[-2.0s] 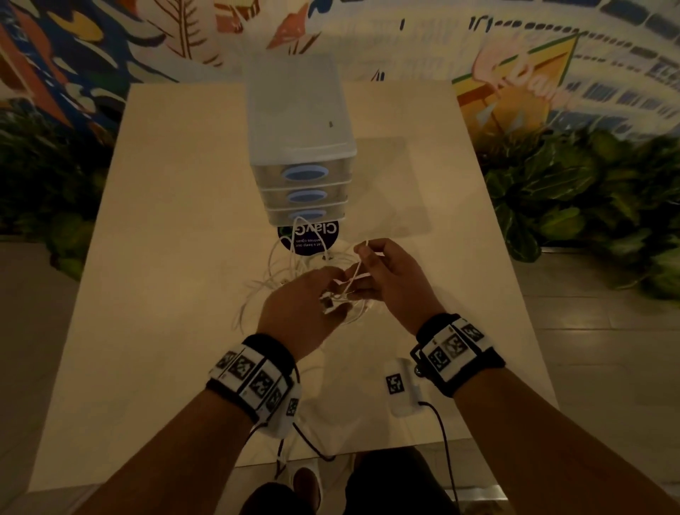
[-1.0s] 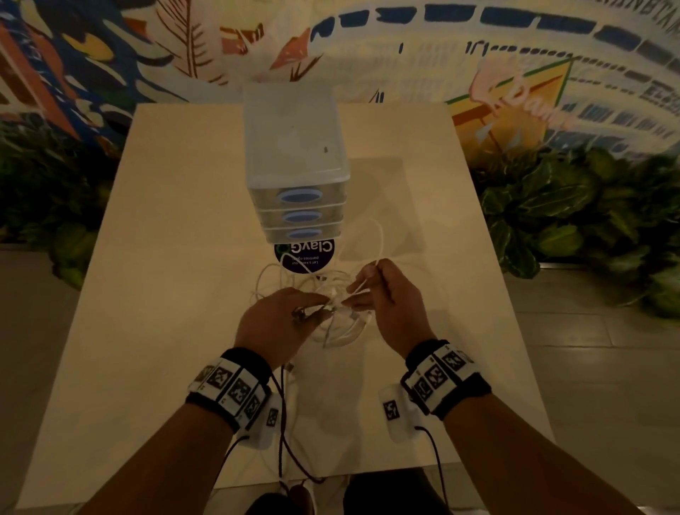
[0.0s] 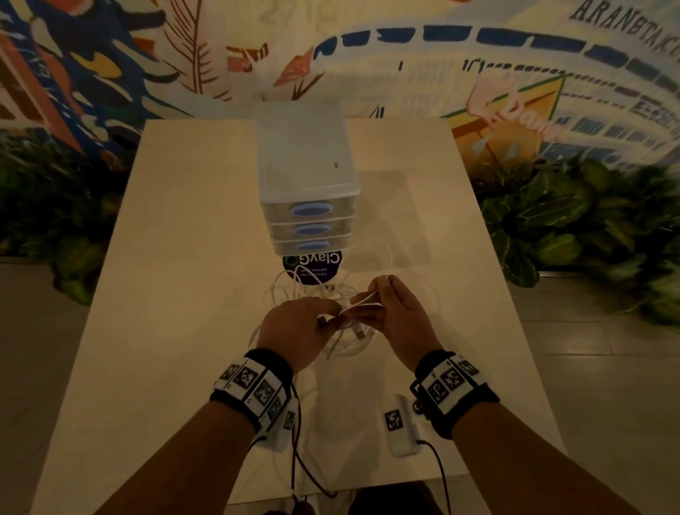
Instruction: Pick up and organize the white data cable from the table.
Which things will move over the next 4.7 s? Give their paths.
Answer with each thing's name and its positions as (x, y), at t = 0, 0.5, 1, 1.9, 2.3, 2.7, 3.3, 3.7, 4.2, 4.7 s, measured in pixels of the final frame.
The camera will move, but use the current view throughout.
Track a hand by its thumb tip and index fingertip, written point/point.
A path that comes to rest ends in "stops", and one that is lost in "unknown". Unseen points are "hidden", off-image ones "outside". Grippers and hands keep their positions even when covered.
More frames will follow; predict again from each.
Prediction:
tangled white data cables: (346, 329) (331, 324) (332, 322) (328, 323) (331, 327) (341, 328) (320, 336) (347, 338) (346, 335) (338, 329)
bundle of black and white cables: (322, 321) (289, 377) (289, 373) (281, 360) (285, 372) (292, 388) (298, 365) (293, 396) (287, 391) (280, 385)
single white data cable: (368, 296) (331, 265) (324, 270) (317, 248) (332, 270) (343, 305) (334, 267) (353, 249) (360, 241) (363, 247)
left hand: (343, 316)/(343, 314) (327, 301)/(327, 306) (313, 295)/(322, 293) (287, 272)/(305, 277) (312, 289)/(321, 297) (333, 314)/(333, 302) (326, 279)/(327, 281) (333, 335)/(327, 307) (335, 325)/(326, 319) (320, 319)/(302, 289)
right hand: (381, 280)/(367, 292) (349, 324)/(344, 317) (351, 305)/(354, 321) (359, 305)/(363, 318) (363, 310)/(356, 317) (363, 310)/(355, 315) (321, 335)/(321, 317) (357, 289)/(352, 303) (369, 278)/(363, 296) (416, 264)/(402, 275)

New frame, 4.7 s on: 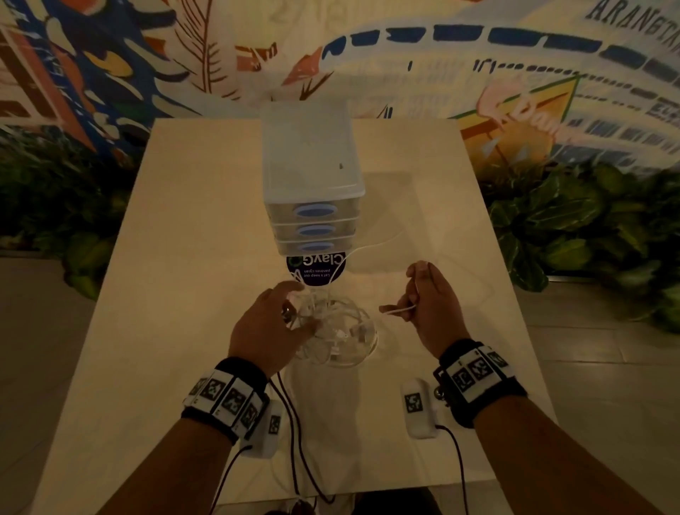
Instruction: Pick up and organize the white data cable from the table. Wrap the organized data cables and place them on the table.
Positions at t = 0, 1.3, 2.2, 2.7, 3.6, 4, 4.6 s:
bundle of black and white cables: (280, 387) (275, 361) (280, 329) (232, 360) (269, 394) (264, 394) (290, 429)
single white data cable: (367, 250) (352, 213) (329, 219) (381, 293) (341, 289) (355, 290) (330, 318)
left hand: (322, 321)/(305, 290) (336, 277)/(321, 252) (267, 158)/(301, 218) (305, 289)/(284, 275) (328, 293)/(343, 268) (326, 290)/(336, 284) (340, 260)/(360, 267)
right hand: (420, 267)/(405, 278) (384, 231)/(356, 250) (346, 283)/(344, 300) (444, 297)/(451, 309) (342, 291)/(328, 322) (385, 300)/(347, 314) (353, 323)/(326, 331)

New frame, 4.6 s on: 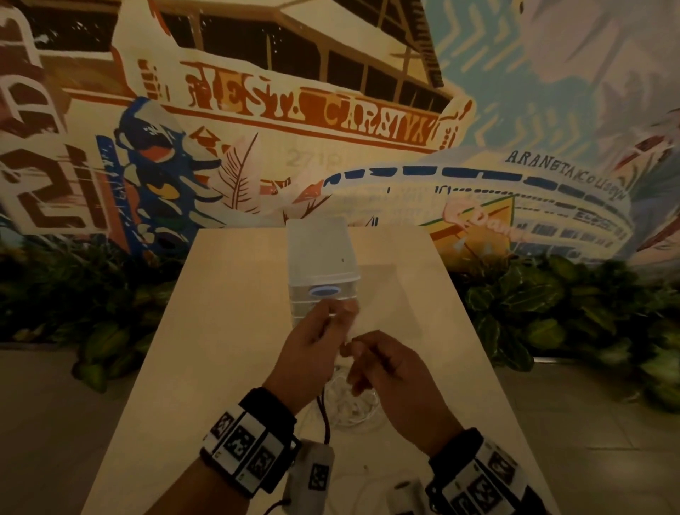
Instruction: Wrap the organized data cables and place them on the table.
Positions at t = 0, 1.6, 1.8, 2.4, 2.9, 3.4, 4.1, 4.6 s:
bundle of black and white cables: (323, 412) (332, 370) (323, 372) (299, 404) (313, 450) (338, 428) (396, 408) (384, 369)
left hand: (351, 304)/(361, 313) (276, 268)/(290, 291) (241, 249)/(254, 269) (237, 249)/(256, 277) (319, 311)/(326, 353) (340, 337)/(354, 337) (408, 362)/(395, 350) (374, 290)/(381, 313)
right hand: (359, 345)/(342, 353) (389, 411)/(398, 421) (410, 426)/(425, 432) unknown

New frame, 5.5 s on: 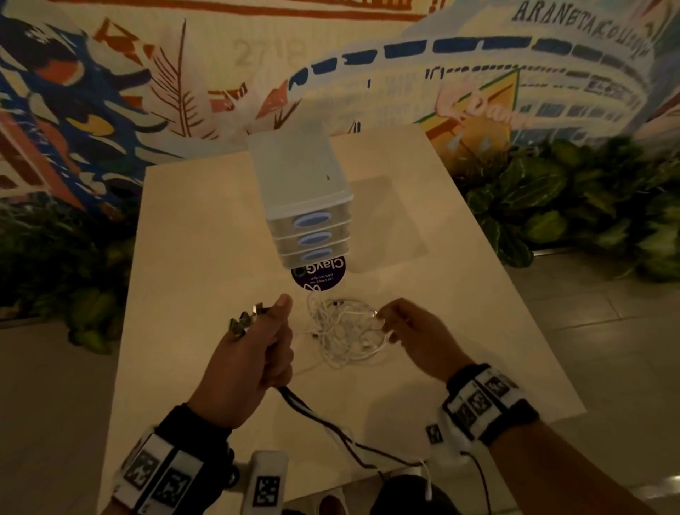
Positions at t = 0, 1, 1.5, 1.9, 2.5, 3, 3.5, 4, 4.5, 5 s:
tangled white data cables: (348, 330) (348, 330) (348, 330) (343, 324) (326, 319) (327, 325) (322, 324) (340, 320) (352, 310) (357, 312)
bundle of black and white cables: (301, 407) (296, 403) (301, 397) (295, 391) (290, 389) (282, 378) (271, 370) (252, 392) (263, 363) (284, 364)
left hand: (292, 307)/(259, 342) (301, 309)/(288, 345) (314, 326)/(321, 338) (310, 326)/(314, 327) (309, 323)/(308, 327) (268, 301)/(287, 309) (277, 274)/(294, 293) (264, 319)/(266, 309) (262, 278)/(271, 287) (309, 289)/(302, 292)
right hand: (389, 315)/(380, 322) (364, 285)/(363, 282) (393, 291)/(372, 296) (364, 294)/(344, 302) (326, 329)/(319, 332) (339, 319)/(349, 325) (324, 314)/(316, 272) (331, 259)/(329, 268) (344, 238)/(339, 248) (342, 252)/(338, 264)

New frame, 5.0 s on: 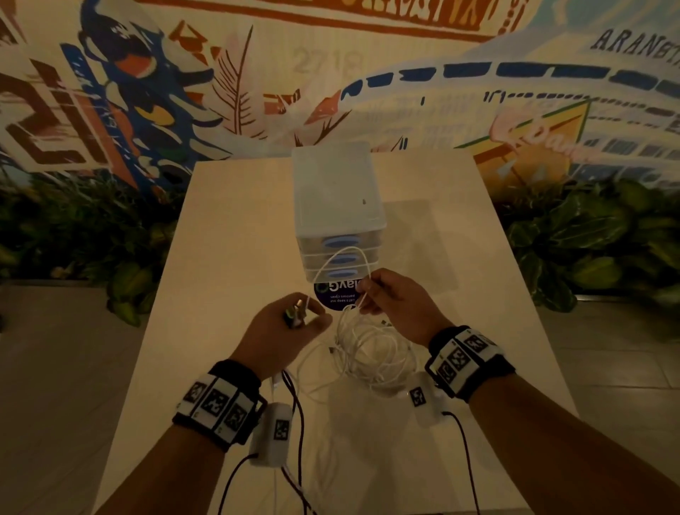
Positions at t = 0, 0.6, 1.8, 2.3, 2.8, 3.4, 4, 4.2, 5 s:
tangled white data cables: (372, 348) (375, 352) (353, 337) (375, 343) (378, 333) (375, 341) (378, 332) (378, 334) (371, 333)
bundle of black and white cables: (290, 389) (305, 392) (272, 396) (318, 397) (316, 391) (316, 387) (311, 461) (309, 467) (302, 476)
left hand: (327, 315)/(320, 317) (350, 320)/(342, 326) (286, 303)/(289, 318) (366, 325)/(365, 317) (352, 323)/(356, 303) (362, 306)/(360, 307) (353, 313)/(352, 320) (351, 313)/(351, 316) (335, 326)/(337, 330)
right hand: (367, 281)/(361, 292) (349, 294)/(347, 299) (357, 306)/(355, 311) (361, 300)/(360, 311) (379, 288)/(381, 307) (378, 284)/(357, 269) (406, 244)/(422, 273) (419, 269)/(415, 276) (373, 272)/(378, 276)

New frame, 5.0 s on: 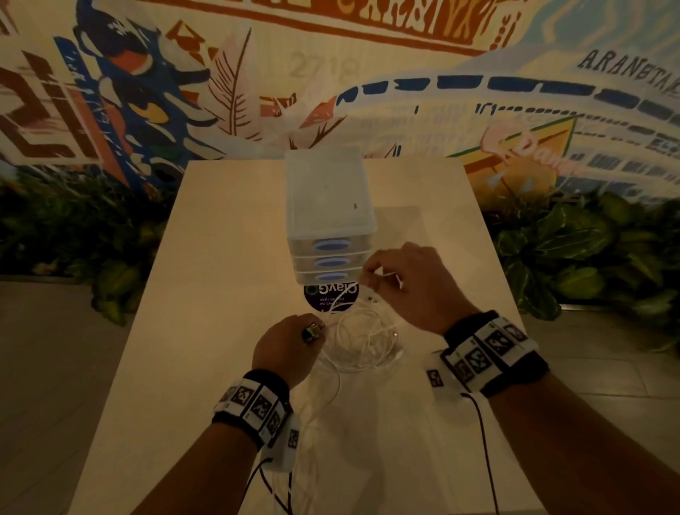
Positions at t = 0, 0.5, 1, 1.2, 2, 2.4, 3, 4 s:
bundle of black and white cables: (285, 478) (285, 477) (284, 477) (291, 396) (283, 373) (293, 389) (298, 402) (287, 391)
left hand: (323, 329)/(325, 333) (337, 323)/(337, 322) (341, 328)/(334, 312) (321, 328)/(310, 288) (271, 269)/(289, 279) (328, 305)/(320, 305) (332, 320)/(338, 330) (311, 302)/(314, 308)
right hand: (362, 275)/(366, 279) (362, 318)/(340, 295) (345, 311)/(345, 316) (368, 282)/(366, 291) (402, 319)/(408, 325) (375, 282)/(375, 297) (380, 332)/(375, 344) (379, 304)/(377, 306)

